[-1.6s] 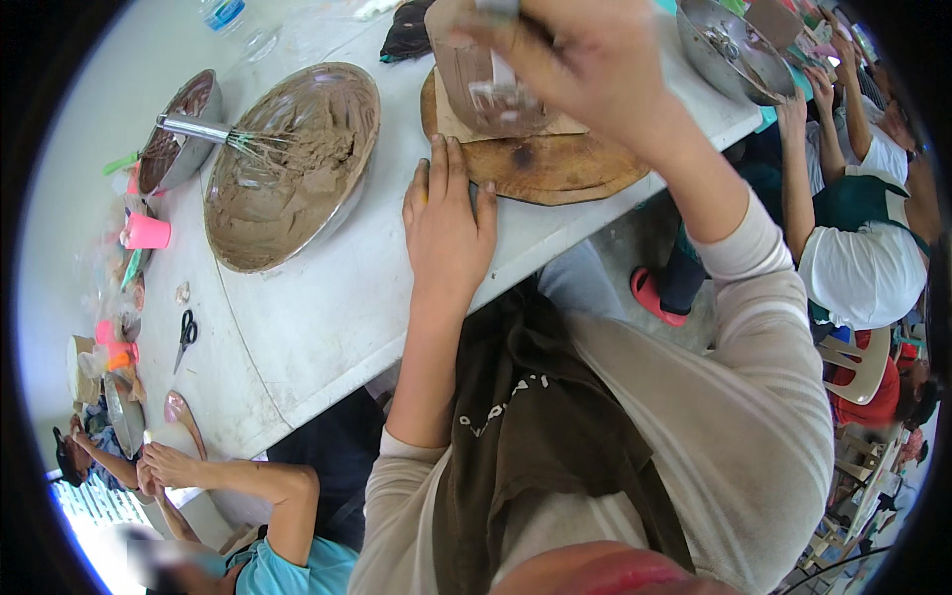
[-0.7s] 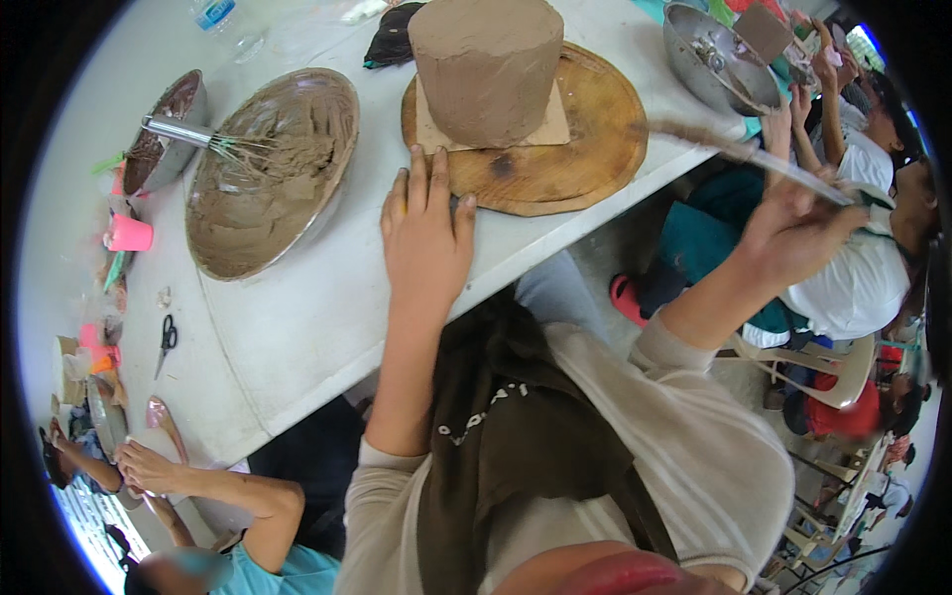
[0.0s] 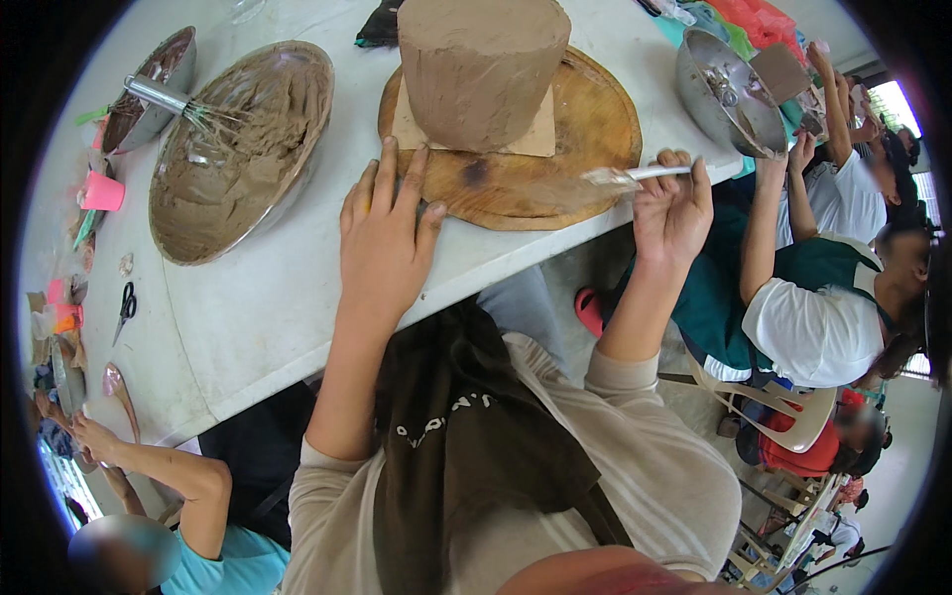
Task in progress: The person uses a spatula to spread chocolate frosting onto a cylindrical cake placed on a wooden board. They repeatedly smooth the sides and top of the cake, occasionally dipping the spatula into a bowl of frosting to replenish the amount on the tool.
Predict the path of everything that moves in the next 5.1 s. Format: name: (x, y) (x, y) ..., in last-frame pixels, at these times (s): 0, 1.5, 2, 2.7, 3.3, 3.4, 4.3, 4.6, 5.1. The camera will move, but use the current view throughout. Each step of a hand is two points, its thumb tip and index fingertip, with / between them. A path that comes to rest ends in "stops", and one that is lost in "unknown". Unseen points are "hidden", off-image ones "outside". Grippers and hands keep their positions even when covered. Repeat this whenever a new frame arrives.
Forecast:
metal frosting spatula: (602, 177) (573, 128) (588, 142) (566, 150) (560, 158) (569, 146) (544, 161) (581, 122) (517, 165)
right hand: (704, 163)/(686, 161) (677, 97)/(656, 101) (711, 127)/(682, 122) (691, 154)/(660, 151) (692, 180)/(655, 168) (710, 175)/(674, 157) (687, 209)/(648, 186) (726, 213)/(690, 172) (649, 231)/(614, 198)

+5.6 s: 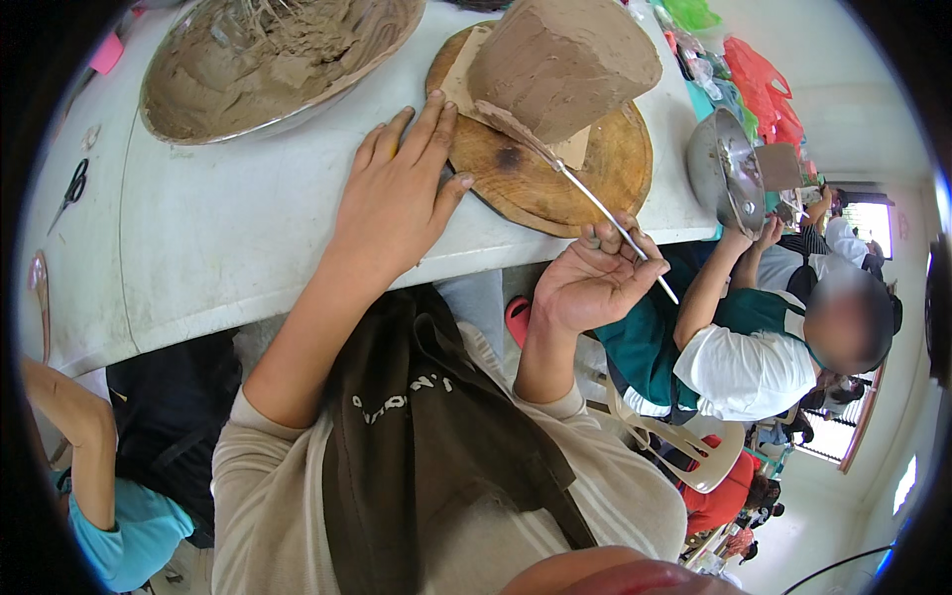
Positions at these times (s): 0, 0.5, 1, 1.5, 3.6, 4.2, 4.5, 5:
metal frosting spatula: (562, 168) (552, 178) (593, 170) (674, 145) (585, 159) (619, 157) (632, 107) (617, 106)
right hand: (665, 274)/(640, 236) (663, 280)/(640, 244) (690, 293)/(679, 251) (729, 297)/(730, 252) (696, 202)/(668, 182) (738, 199)/(713, 179) (757, 129)/(731, 114) (725, 90)/(699, 91)

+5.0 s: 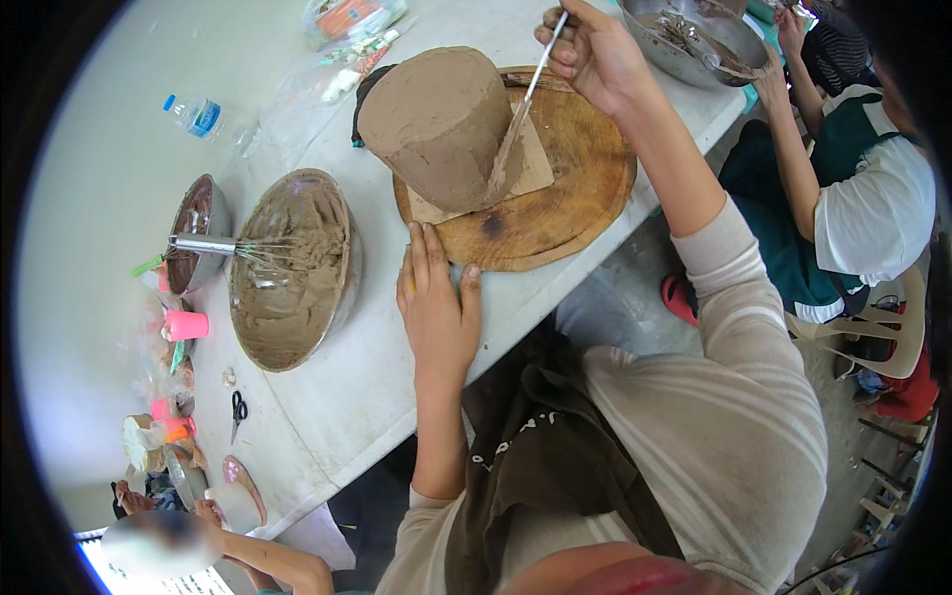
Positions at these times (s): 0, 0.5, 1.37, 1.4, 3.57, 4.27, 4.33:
metal frosting spatula: (525, 104) (547, 136) (520, 105) (515, 97) (628, 206) (653, 188) (638, 192)
right hand: outside/(555, 19) (596, 8)/(575, 35) outside/(547, 23) outside/(541, 15) (741, 164)/(710, 162) (747, 154)/(725, 157) (740, 156)/(717, 160)

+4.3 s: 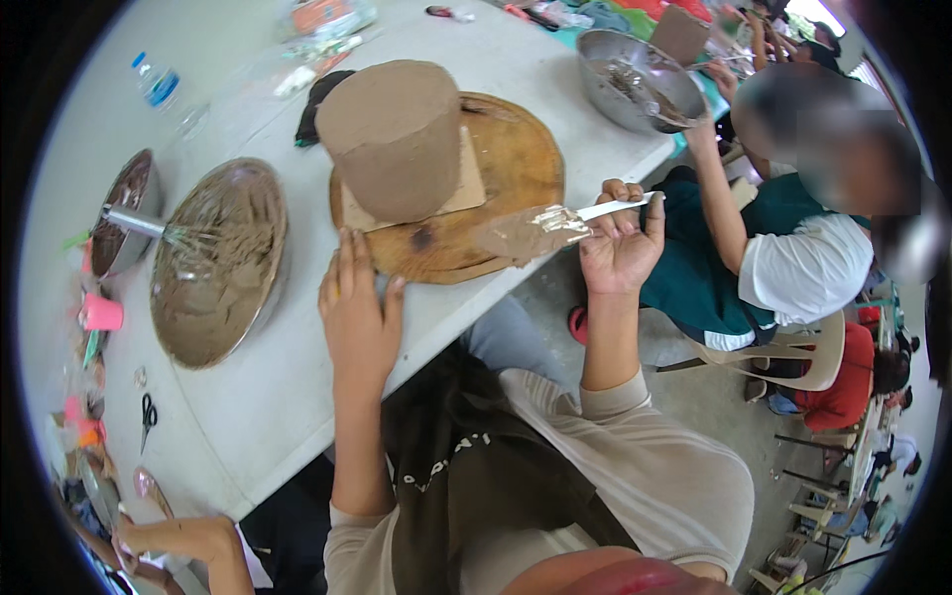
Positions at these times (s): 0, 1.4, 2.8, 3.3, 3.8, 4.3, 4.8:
metal frosting spatula: (565, 220) (464, 199) (490, 167) (485, 200) (491, 205) (498, 203) (515, 175)
right hand: (666, 195)/(644, 196) (599, 172)/(554, 175) (629, 129)/(584, 132) (604, 149)/(562, 160) (614, 161)/(574, 170) (630, 166)/(586, 171) (642, 139)/(601, 145)

